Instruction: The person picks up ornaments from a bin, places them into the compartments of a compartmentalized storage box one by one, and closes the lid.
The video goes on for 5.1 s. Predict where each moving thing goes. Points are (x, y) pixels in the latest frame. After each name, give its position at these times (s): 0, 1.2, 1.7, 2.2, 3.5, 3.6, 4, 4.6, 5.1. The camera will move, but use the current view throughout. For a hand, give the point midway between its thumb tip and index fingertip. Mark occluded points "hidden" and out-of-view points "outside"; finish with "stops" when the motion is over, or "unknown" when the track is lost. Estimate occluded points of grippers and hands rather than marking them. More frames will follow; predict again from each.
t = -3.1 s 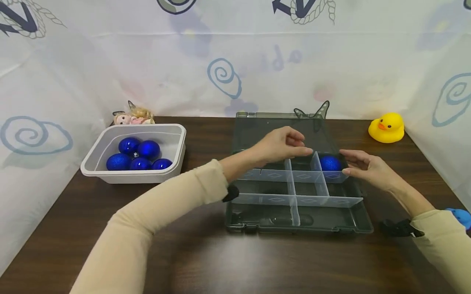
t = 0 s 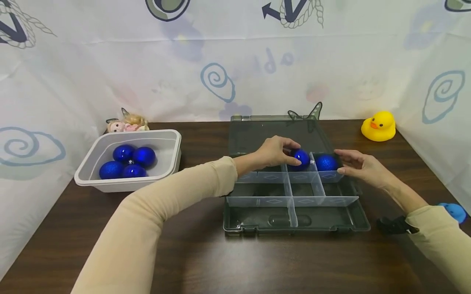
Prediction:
satin blue ball ornament: (144, 157) (144, 157) (143, 157) (148, 152) (167, 151) (168, 152) (163, 144) (219, 138) (246, 155)
left hand: (293, 156) (146, 138) (135, 146) (141, 147) (160, 148) (162, 148) (156, 139) (209, 137) (236, 155)

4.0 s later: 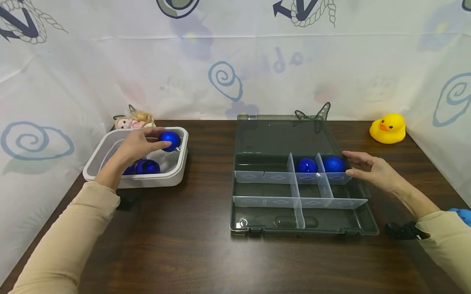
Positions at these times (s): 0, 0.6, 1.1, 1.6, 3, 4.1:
satin blue ball ornament: (170, 141) (227, 137) (253, 155) (259, 163) stops
shiny blue ball ornament: (148, 167) (148, 167) (148, 167) (148, 167) (143, 168) (178, 133)
left hand: (163, 136) (217, 136) (243, 154) (248, 163) (137, 159) (168, 128)

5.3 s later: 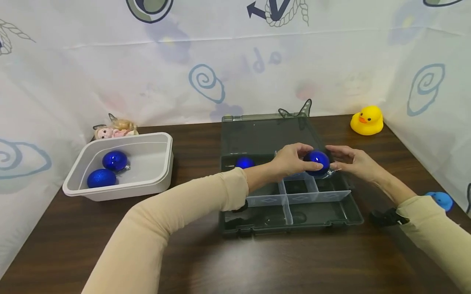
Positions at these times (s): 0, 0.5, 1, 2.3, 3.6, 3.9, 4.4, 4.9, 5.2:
shiny blue ball ornament: (317, 163) (327, 172) (325, 182) stops
shiny blue ball ornament: (115, 161) (115, 161) (115, 161) (115, 161) (119, 155) (128, 142) (223, 138) (282, 163) (293, 171)
left hand: (309, 157) (319, 169) (312, 169) (110, 143) (112, 149) (121, 136) (213, 134) (273, 159) (284, 169)

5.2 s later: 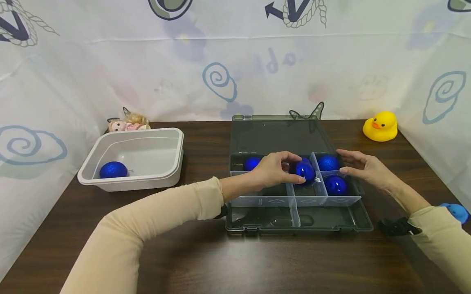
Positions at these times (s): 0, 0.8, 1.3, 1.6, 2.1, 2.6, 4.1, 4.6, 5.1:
shiny blue ball ornament: (303, 173) (305, 187) stops
blue glitter ball ornament: (113, 171) (113, 171) (113, 171) (113, 171) (115, 169) (126, 167) (249, 181) (251, 184) (254, 187)
left hand: (295, 171) (260, 160) (139, 152) (119, 157) (116, 161) (123, 162) (242, 177) (244, 181) (239, 173)

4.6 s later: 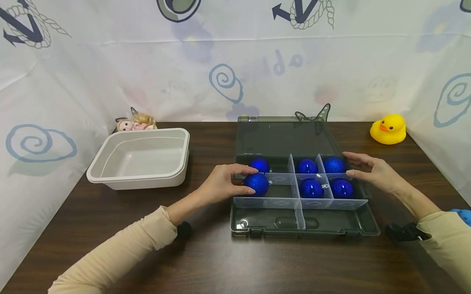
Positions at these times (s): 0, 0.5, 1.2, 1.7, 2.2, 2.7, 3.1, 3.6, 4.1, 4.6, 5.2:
gray compartment storage box with hinged lid: (297, 176) (297, 176) (297, 176) (297, 176) (296, 175) (296, 167) (295, 157) (294, 143) (294, 152) (296, 154) (296, 155)
left hand: (249, 182) (244, 174) (228, 127) (228, 126) (230, 127) (231, 117) (231, 109) (230, 101) (227, 124) (232, 152) (237, 160)
right hand: (340, 163) (339, 163) (341, 142) (331, 131) (328, 130) (331, 120) (337, 114) (342, 108) (350, 123) (344, 149) (340, 154)

